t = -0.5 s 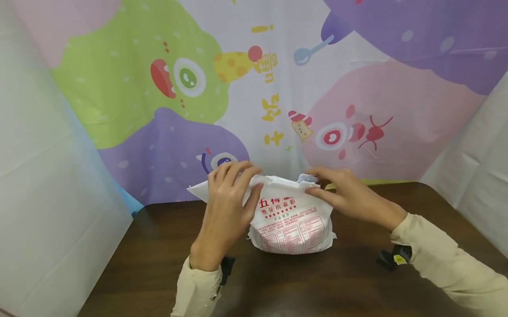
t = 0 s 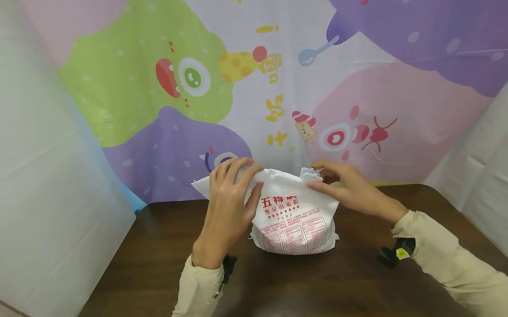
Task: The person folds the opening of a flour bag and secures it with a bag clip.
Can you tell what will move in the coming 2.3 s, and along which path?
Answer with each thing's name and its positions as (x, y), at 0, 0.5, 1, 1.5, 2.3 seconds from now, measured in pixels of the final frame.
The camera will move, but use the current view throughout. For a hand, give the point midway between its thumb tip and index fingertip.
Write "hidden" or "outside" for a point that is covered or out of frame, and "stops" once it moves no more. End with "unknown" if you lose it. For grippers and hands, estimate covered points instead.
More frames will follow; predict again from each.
left hand: (259, 175) (261, 177) (266, 183) (272, 196) (283, 206)
right hand: (304, 178) (303, 177) (303, 175) (305, 178) (326, 207)

